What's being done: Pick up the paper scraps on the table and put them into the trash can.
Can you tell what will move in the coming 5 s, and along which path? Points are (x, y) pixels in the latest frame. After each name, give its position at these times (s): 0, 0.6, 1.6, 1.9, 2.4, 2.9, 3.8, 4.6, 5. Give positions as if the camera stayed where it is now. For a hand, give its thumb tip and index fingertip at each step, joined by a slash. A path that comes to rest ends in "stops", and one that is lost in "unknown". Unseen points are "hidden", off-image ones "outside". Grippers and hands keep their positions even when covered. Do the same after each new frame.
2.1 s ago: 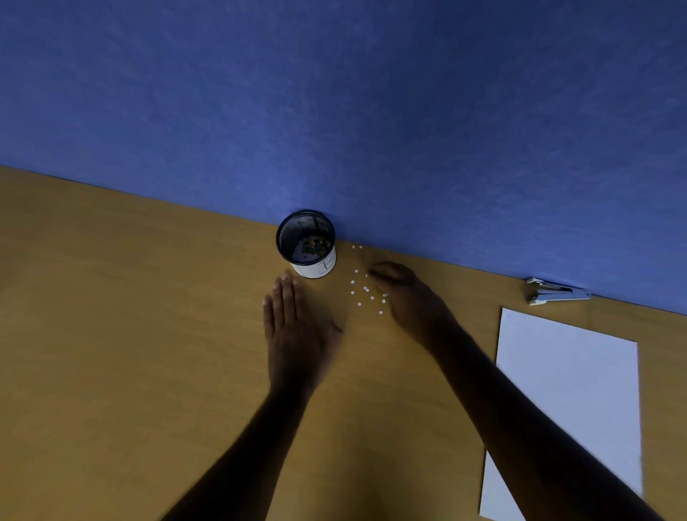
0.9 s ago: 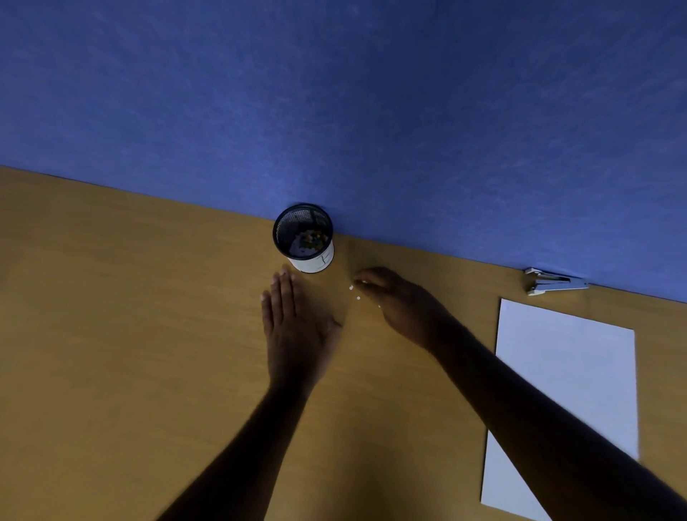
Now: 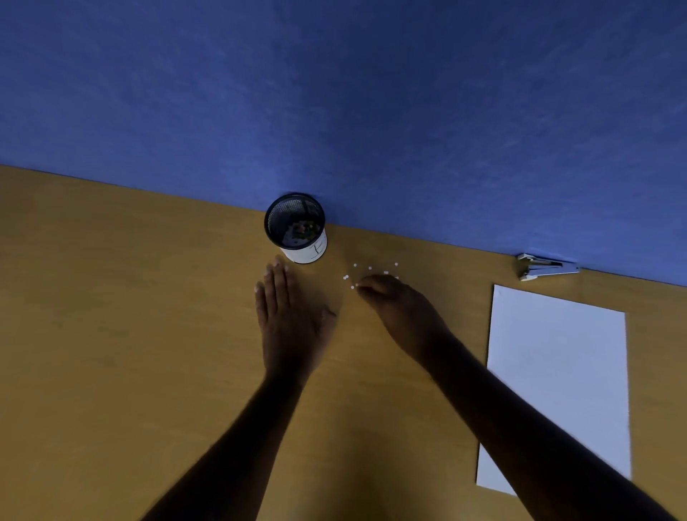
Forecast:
right hand: (379, 305)/(362, 290) (373, 297)/(362, 287) (371, 289)/(364, 278) (369, 285)/(361, 283) (371, 287)/(367, 283) (351, 224)/(345, 217) (311, 212)/(305, 209) (384, 278)/(382, 265) (399, 289)/(387, 266)

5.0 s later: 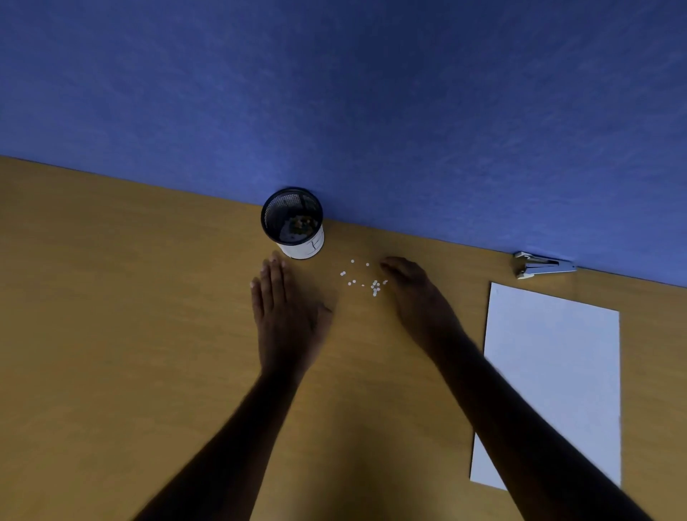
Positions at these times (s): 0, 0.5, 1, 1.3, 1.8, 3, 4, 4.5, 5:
small white paper scraps: (369, 283) (362, 282) (362, 283) (370, 281) (350, 280) (350, 280) (350, 280) (365, 285) (371, 287)
right hand: (397, 286)/(385, 262) (383, 307)/(369, 282) (384, 310)/(367, 285) (383, 281)/(376, 274) (336, 222)/(331, 211) (297, 210)/(300, 207) (365, 268)/(347, 254) (398, 295)/(375, 281) (379, 298)/(374, 288)

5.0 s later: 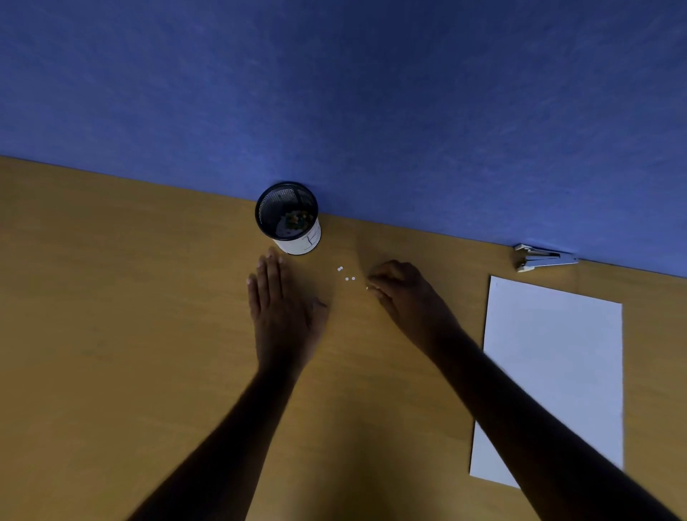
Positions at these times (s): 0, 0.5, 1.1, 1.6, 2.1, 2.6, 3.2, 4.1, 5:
small white paper scraps: (365, 281) (365, 281) (343, 278) (343, 278) (343, 278) (343, 278) (343, 278) (343, 278) (374, 289)
right hand: (376, 293)/(371, 282) (381, 291)/(375, 277) (395, 243)/(398, 241) (292, 199)/(301, 190) (289, 196)/(298, 196) (297, 190)/(286, 178) (353, 237)/(339, 229) (414, 285)/(399, 264) (373, 290)/(372, 277)

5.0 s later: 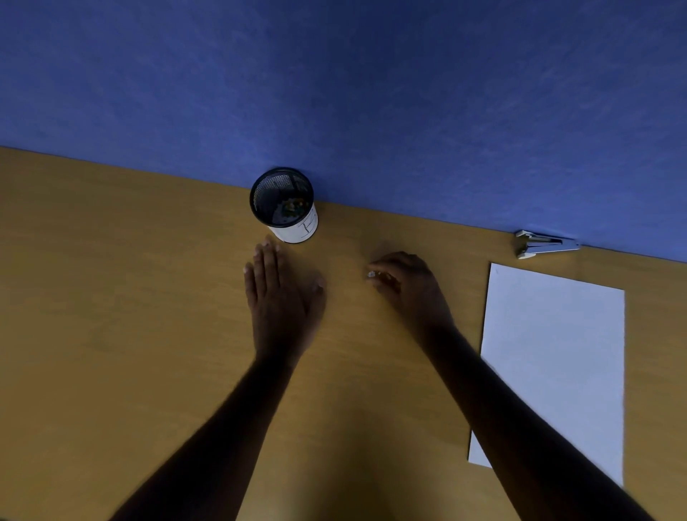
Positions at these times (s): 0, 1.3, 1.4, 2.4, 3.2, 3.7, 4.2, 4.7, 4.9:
small white paper scraps: (372, 275) (376, 276) (368, 268) (287, 191) (382, 275) (380, 277) (377, 278) (372, 279) (369, 280)
right hand: (372, 278)/(371, 265) (335, 196)/(330, 185) (303, 189)/(301, 183) (289, 179)/(291, 175) (394, 283)/(382, 264) (389, 301)/(384, 278) (386, 289)/(390, 272) (376, 283)/(377, 275) (376, 280)/(376, 277)

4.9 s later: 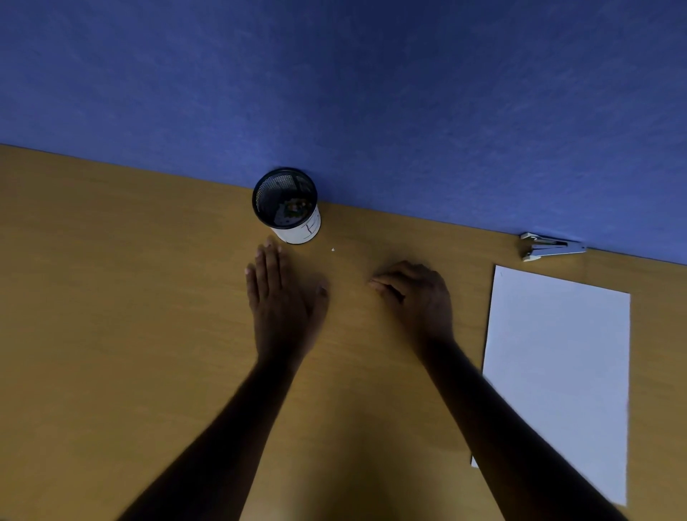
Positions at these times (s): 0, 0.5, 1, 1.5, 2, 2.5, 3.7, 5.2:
right hand: (378, 282)/(377, 278) (386, 270)/(388, 270) (303, 184)/(309, 191) (276, 191)/(287, 184) (347, 200)/(342, 196) (361, 269)/(346, 254) (384, 256)/(385, 261) (317, 187)/(336, 197)

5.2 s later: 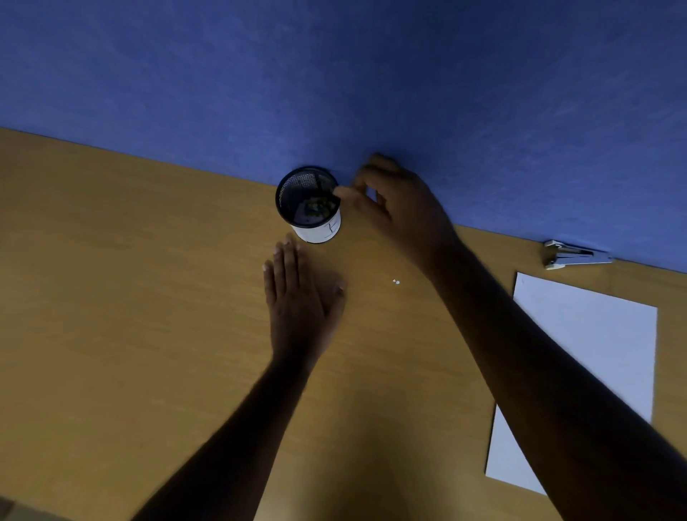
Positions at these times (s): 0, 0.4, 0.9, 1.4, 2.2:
right hand: (344, 187)/(362, 198) (406, 284)/(397, 280) (400, 281)/(396, 279) (418, 252)/(416, 255) (315, 195)/(321, 193)

